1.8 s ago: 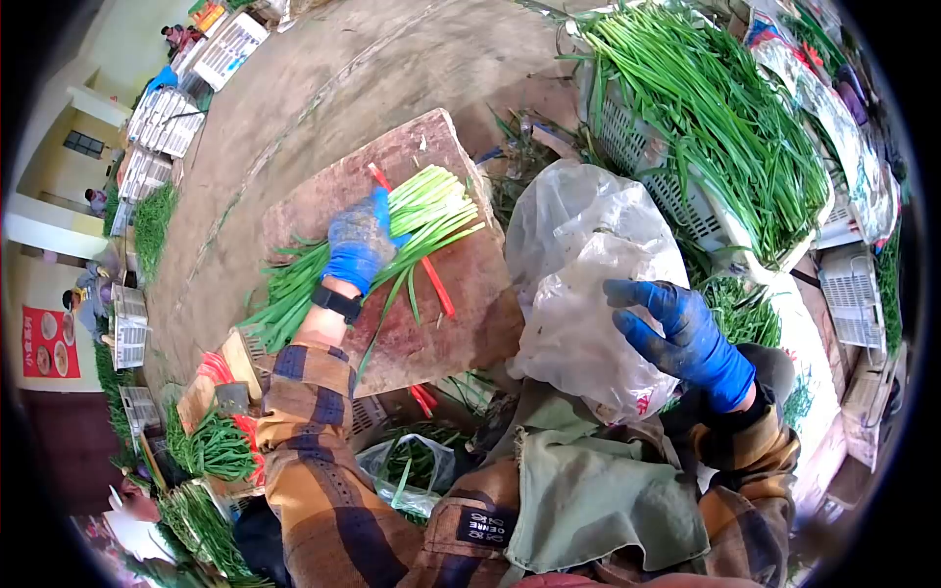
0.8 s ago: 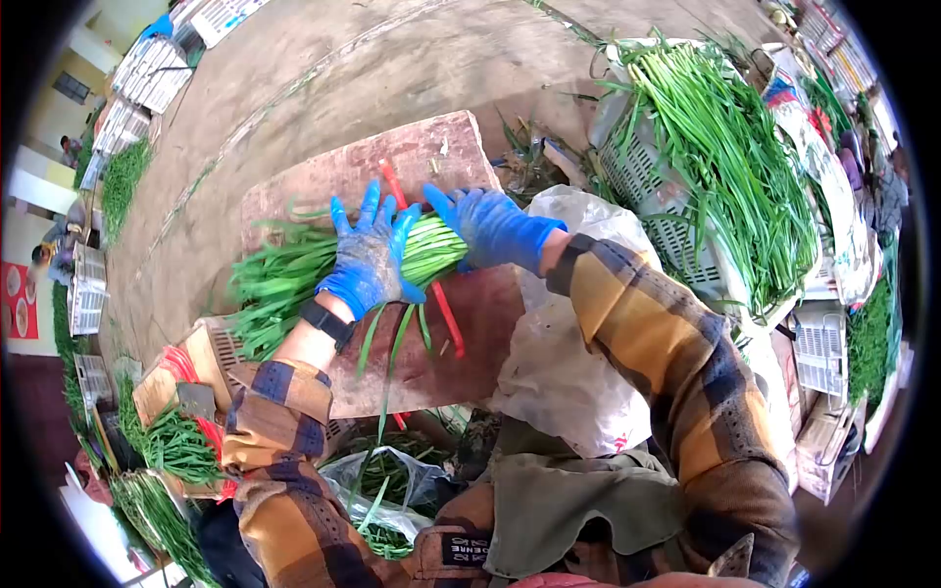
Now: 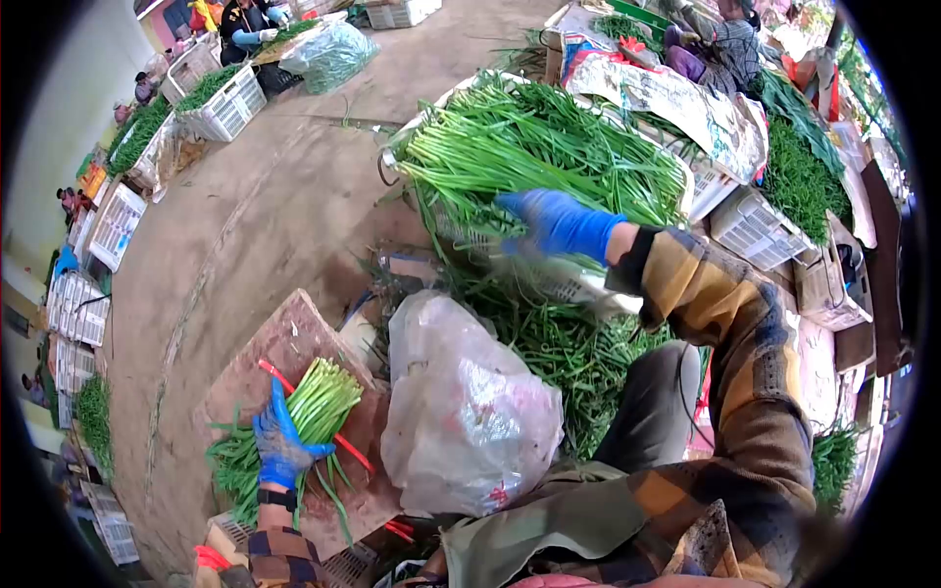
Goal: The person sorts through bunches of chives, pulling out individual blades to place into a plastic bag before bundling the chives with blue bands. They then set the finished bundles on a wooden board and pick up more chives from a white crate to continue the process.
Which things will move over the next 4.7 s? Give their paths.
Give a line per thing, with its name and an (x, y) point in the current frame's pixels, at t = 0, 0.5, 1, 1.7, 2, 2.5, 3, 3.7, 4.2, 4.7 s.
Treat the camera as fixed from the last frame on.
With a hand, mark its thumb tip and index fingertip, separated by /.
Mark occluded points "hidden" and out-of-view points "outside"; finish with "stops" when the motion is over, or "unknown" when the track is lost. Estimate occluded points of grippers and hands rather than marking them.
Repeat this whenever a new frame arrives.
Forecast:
bunch of long leafy chives: hidden (502, 164) (502, 159) (506, 204) (507, 217) (564, 232) (695, 396) (660, 484) (650, 479) (696, 405)
left hand: (330, 450)/(274, 380) (338, 434)/(268, 382) (418, 253)/(398, 225) (452, 189)/(433, 163) (459, 187)/(447, 168) (511, 196)/(499, 166) (650, 328)/(648, 292) (640, 459)/(653, 425) (599, 399)/(599, 365) (605, 490)/(600, 391)
right hand: (507, 248)/(498, 203) (485, 181)/(505, 123) (488, 168)/(493, 152) (513, 234)/(488, 182) (520, 248)/(493, 195) (544, 143)/(529, 124) (686, 309)/(667, 279) (605, 506)/(572, 438) (632, 513)/(680, 380) (675, 424)/(656, 334)

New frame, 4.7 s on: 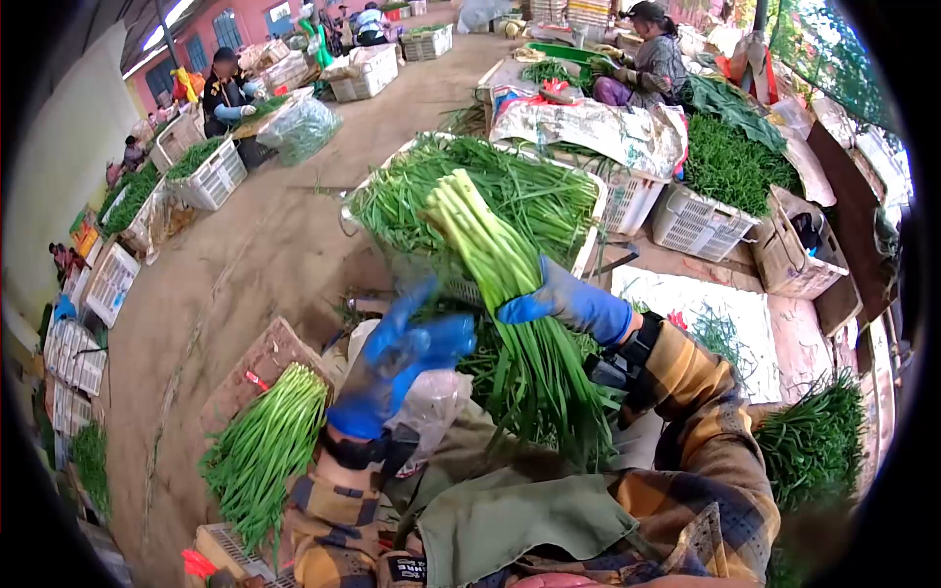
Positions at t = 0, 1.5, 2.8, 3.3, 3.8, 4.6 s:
bunch of long leafy chives: (522, 306) (477, 296) (419, 334) (381, 336) (381, 339) (362, 355)
left hand: (423, 339)/(433, 295) (486, 350)/(480, 331) (405, 305)/(403, 286) (277, 307)/(288, 296) (287, 334)/(300, 336) (266, 370)/(284, 387)
right hand: (502, 318)/(481, 264) (475, 271)/(454, 264) (438, 366)/(425, 325) (522, 304)/(505, 305) (475, 350)/(468, 320) (444, 352)/(460, 336)

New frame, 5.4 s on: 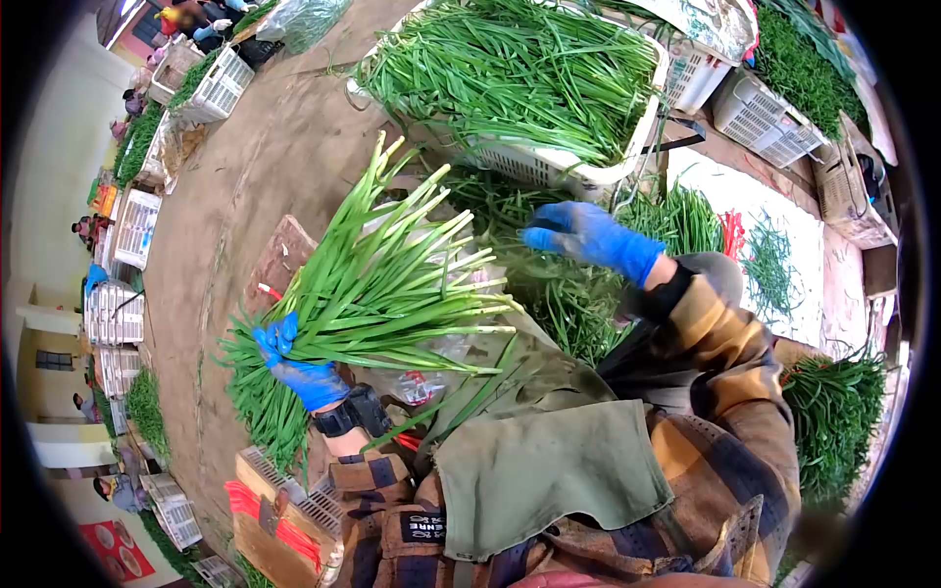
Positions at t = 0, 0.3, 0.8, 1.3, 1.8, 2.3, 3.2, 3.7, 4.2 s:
bunch of long leafy chives: (360, 297) (360, 299) (361, 311) (365, 328) (367, 331) (358, 342) (354, 298) (358, 290) (369, 289)
left hand: (257, 329)/(276, 353) (251, 329)/(272, 355) (245, 332)/(267, 357) (237, 337)/(264, 362) (234, 345)/(264, 370) (232, 358)/(262, 379) (250, 327)/(265, 343) (253, 324)/(270, 342) (246, 319)/(264, 342)
right hand: (530, 239)/(540, 232) (479, 234)/(475, 253) (465, 251)/(467, 246) (475, 266)/(462, 268) (485, 238)/(477, 233) (569, 223)/(580, 211) (505, 243)/(490, 233) (511, 238)/(512, 228) (479, 259)/(458, 266)

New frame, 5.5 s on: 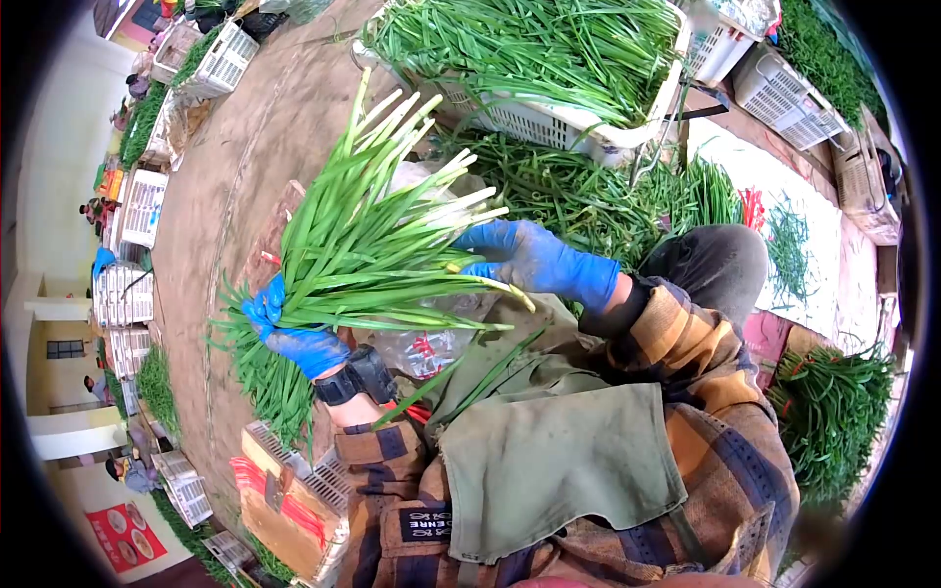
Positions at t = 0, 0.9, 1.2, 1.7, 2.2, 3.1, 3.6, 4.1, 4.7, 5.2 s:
bunch of long leafy chives: (353, 250) (362, 255) (363, 257) (380, 255) (383, 255) (356, 258) (351, 271) (369, 292) (370, 312) (376, 348)
left hand: (245, 303)/(268, 320) (266, 305)/(280, 312) (265, 303)/(280, 316) (276, 286)/(293, 300) (283, 296)/(298, 307) (259, 311)/(277, 332) (248, 316)/(268, 334) (233, 316)/(263, 338) (231, 340)/(259, 357) (224, 365)/(258, 372)
right hand: (465, 271)/(455, 250) (513, 258)/(473, 235) (525, 237)/(498, 255) (549, 224)/(543, 239) (591, 241)/(599, 221) (618, 220)/(618, 212) (506, 298)/(524, 279) (483, 226)/(457, 212) (573, 187)/(554, 167) (497, 298)/(477, 279)

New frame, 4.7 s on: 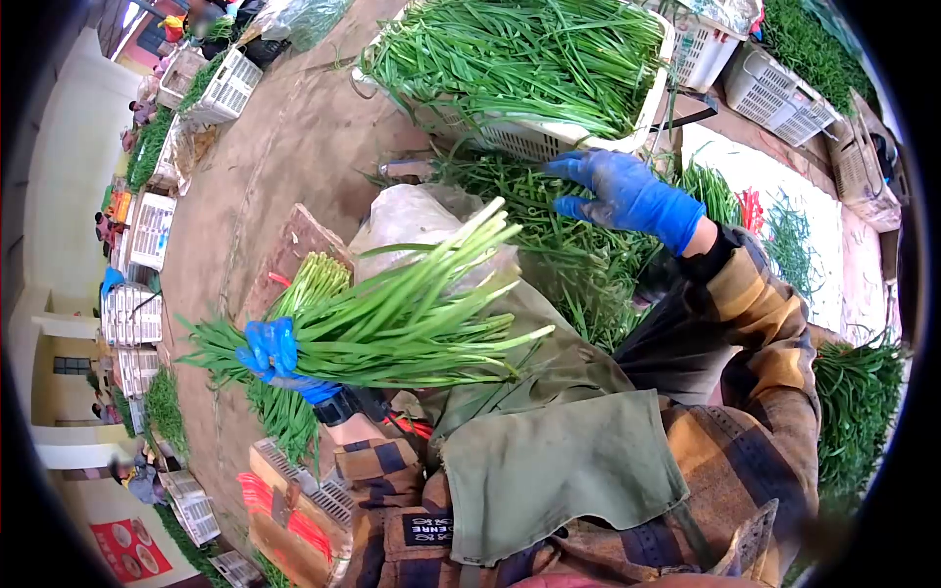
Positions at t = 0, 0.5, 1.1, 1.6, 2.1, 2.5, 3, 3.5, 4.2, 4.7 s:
bunch of long leafy chives: (370, 323) (375, 354) (347, 314) (446, 91) (557, 195) (403, 204) (375, 224) (359, 223) (351, 248) (363, 259)
left hand: (238, 348)/(264, 365) (230, 367)/(262, 375) (201, 312)/(234, 340) outside (549, 120)/(567, 97) (270, 151)/(292, 123) (260, 215)/(265, 201) (260, 247)/(267, 243) (256, 278)/(252, 274) (261, 280)/(261, 279)
right hand: (555, 194)/(537, 177) (486, 302)/(468, 286) (590, 214)/(589, 206) (428, 212)/outside (550, 193)/(494, 155) (564, 214)/(532, 174) (615, 122)/(591, 127) (514, 278)/(520, 261) (521, 221)/(500, 183) (474, 250)/(474, 232)

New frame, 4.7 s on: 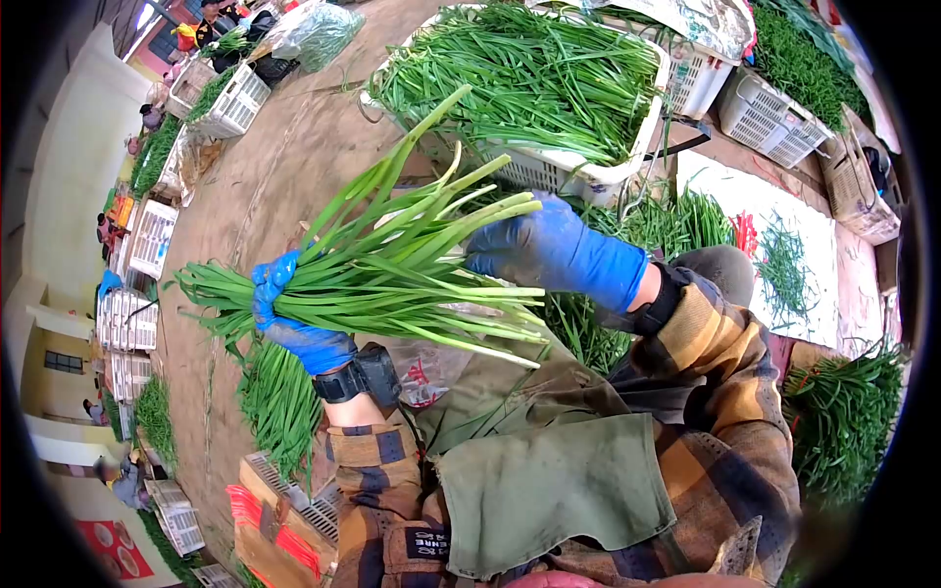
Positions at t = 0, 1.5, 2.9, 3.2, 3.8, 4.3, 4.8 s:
bunch of long leafy chives: (370, 272) (360, 256) (336, 181) (309, 176) (383, 201) (567, 175) (514, 334)
left hand: (270, 286)/(270, 285) (253, 259)/(259, 258) (226, 216)/(228, 221) (212, 233)/(210, 228) (436, 164)/(440, 154) (541, 314)/(538, 245) (441, 307)/(429, 267)
right hand: (478, 265)/(478, 249) (522, 182)/(512, 184) (550, 189)/(553, 194) (599, 238)/(601, 233) (474, 109)/(415, 157) (558, 164)/(532, 175) (518, 381)/(483, 293)

